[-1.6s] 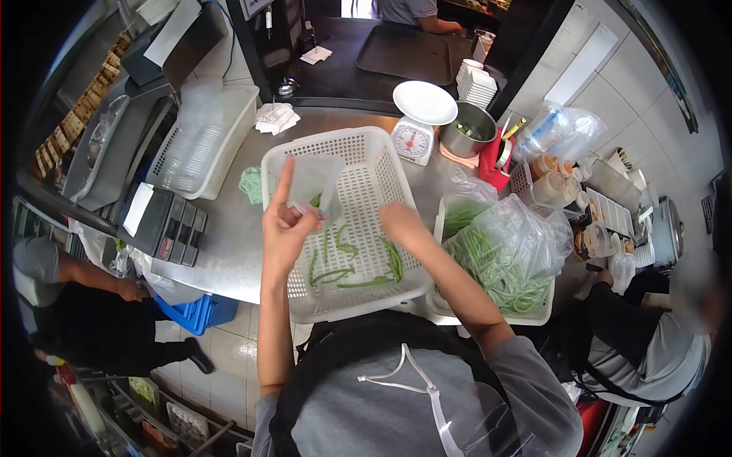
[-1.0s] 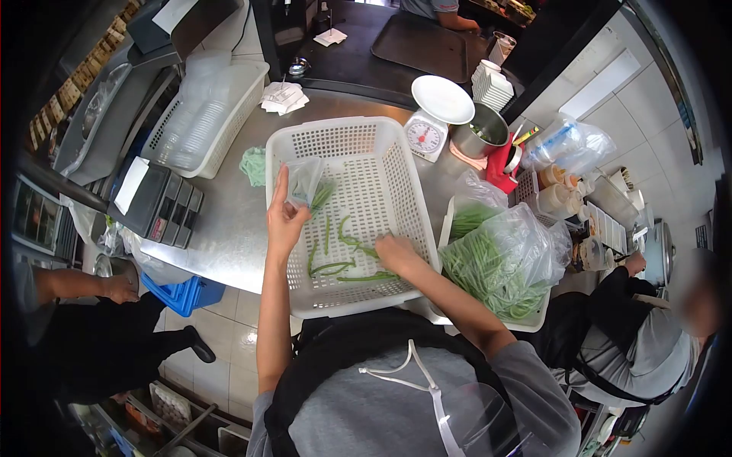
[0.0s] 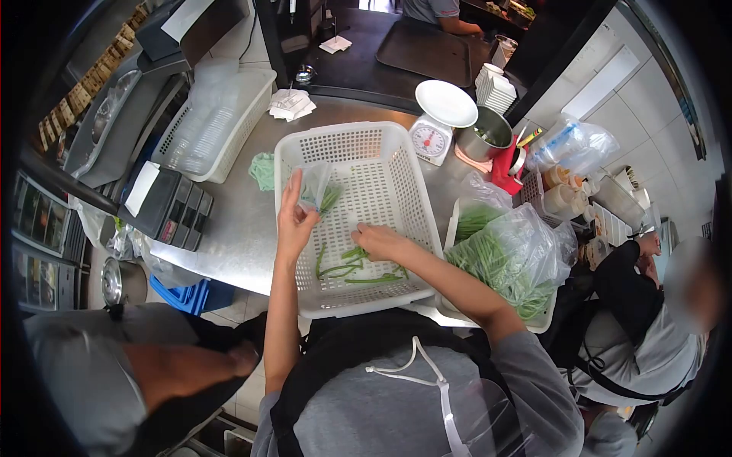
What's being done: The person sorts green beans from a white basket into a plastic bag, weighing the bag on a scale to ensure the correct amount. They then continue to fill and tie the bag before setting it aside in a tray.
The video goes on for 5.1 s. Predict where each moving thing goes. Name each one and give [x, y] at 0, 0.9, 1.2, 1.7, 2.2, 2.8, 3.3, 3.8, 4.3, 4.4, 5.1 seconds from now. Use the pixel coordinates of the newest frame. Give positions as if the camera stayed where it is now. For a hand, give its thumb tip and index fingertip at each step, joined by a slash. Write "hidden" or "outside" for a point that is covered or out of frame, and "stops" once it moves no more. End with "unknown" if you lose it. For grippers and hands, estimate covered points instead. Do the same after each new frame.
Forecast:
small clear zip bag of green beans: [319, 191] [348, 195] [350, 200] [344, 198] [308, 191] [310, 192] [310, 192] [310, 188] [321, 210] [317, 209] [325, 216]
handful of green beans: [357, 251] [368, 248] [385, 188] [351, 205] hidden hidden hidden hidden hidden hidden hidden
handful of green beans: [344, 273] [344, 273] [344, 273] [344, 273] [344, 273] [345, 278] [369, 276] [364, 284] [359, 193] [324, 207] hidden
left hand: [311, 213]/[299, 173] [335, 217]/[332, 173] [346, 222]/[342, 174] [348, 219]/[335, 167] [303, 206]/[280, 167] [306, 203]/[284, 165] [305, 204]/[286, 166] [313, 201]/[292, 160] [317, 234]/[305, 181] [320, 234]/[308, 182] [314, 237]/[304, 186]
right hand: [370, 251]/[360, 241] [378, 254]/[371, 245] [383, 210]/[375, 196] [359, 202]/[355, 189] [326, 254]/[321, 254] [346, 270]/[341, 263] [373, 272]/[371, 268] [367, 284]/[367, 278] [351, 221]/[346, 213] [324, 215]/[318, 198] [396, 242]/[394, 239]

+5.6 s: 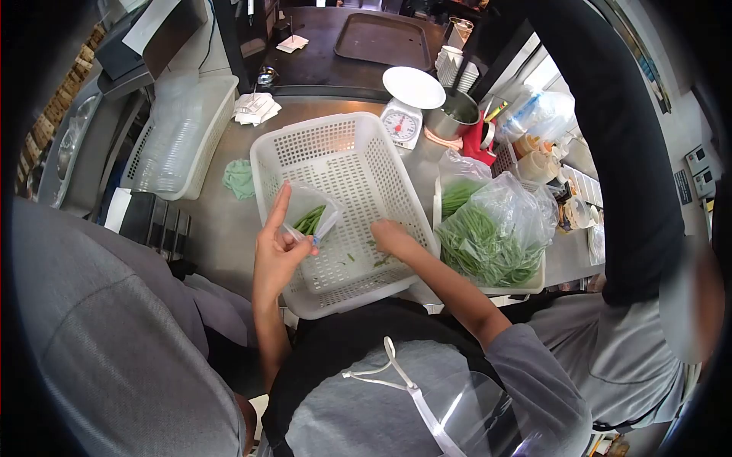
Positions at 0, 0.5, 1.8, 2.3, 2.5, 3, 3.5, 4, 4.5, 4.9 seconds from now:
small clear zip bag of green beans: [310, 215] [308, 214] [296, 220] [278, 197] [262, 197] stops
small green bean scraps: [379, 263] [379, 263] [379, 263] [379, 263] [379, 263] hidden hidden hidden [334, 226] [344, 215]
left hand: [307, 241]/[289, 188] [310, 236]/[294, 182] [292, 240]/[277, 190] [265, 201]/[242, 159] [242, 199]/[218, 173] [309, 257]/[316, 252] [312, 252]/[313, 253] [309, 247]/[308, 242] [316, 226]/[317, 208] [304, 220]/[306, 203]
right hand: [380, 239]/[379, 236] [324, 199]/[323, 182] [372, 174]/[378, 168] [340, 201]/[338, 201] [344, 250]/[344, 251] [344, 266]/[344, 267] [341, 268]/[342, 269] [347, 272]/[345, 270] [336, 224]/[331, 221] [342, 204]/[329, 206]

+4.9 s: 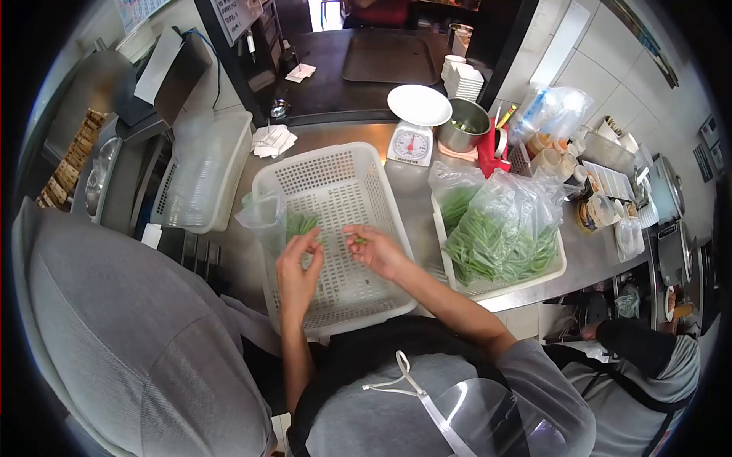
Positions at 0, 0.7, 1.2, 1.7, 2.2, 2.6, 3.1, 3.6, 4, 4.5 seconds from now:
small clear zip bag of green beans: [281, 222] [281, 222] [281, 222] [281, 222] [281, 222] [281, 222] [281, 222] [317, 229] [319, 245] [289, 206]
small green bean scraps: [359, 240] [391, 235] [418, 230] [583, 181] hidden hidden hidden hidden hidden hidden
left hand: [318, 249]/[319, 233] [289, 267]/[288, 252] [405, 231]/[411, 216] [524, 216]/[536, 197] [538, 217]/[544, 213] [538, 229]/[546, 224] [286, 222]/[260, 186] [298, 219]/[296, 211] [285, 257]/[283, 251] [266, 218]/[260, 209]
right hand: [357, 230]/[345, 232] [313, 288]/[314, 281] [403, 211]/[394, 220] [585, 170]/[583, 159] [546, 206]/[536, 202] [544, 221]/[541, 219] [542, 190]/[533, 178] [361, 209]/[341, 187] [336, 216]/[334, 215] [344, 184]/[331, 159]

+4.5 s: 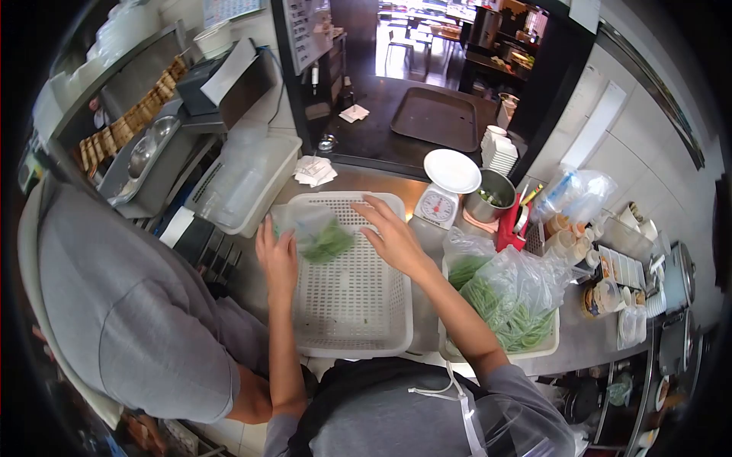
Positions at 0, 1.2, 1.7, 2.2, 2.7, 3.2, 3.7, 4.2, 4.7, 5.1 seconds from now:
small clear zip bag of green beans: [315, 235] [332, 230] stops
small clear zip bag of green beans: hidden [381, 317] [372, 329] [373, 296] [367, 308] [371, 315] [379, 306] [378, 275] [381, 278] [383, 284]
left hand: [292, 240]/[289, 231] [353, 307]/[354, 289] [364, 335]/[368, 326] [336, 303]/[331, 301] [353, 309]/[356, 307] [370, 317]/[379, 301] [360, 302]/[364, 288] [388, 281]/[389, 264] stops
right hand: [365, 230]/[360, 206] [375, 310]/[379, 301] [382, 323]/[387, 319] [391, 281]/[398, 268] [364, 315]/[360, 285] [363, 308]/[362, 301] [352, 304]/[352, 285] [386, 256]/[378, 261] [378, 270]/[379, 259] [387, 254]/[382, 245]

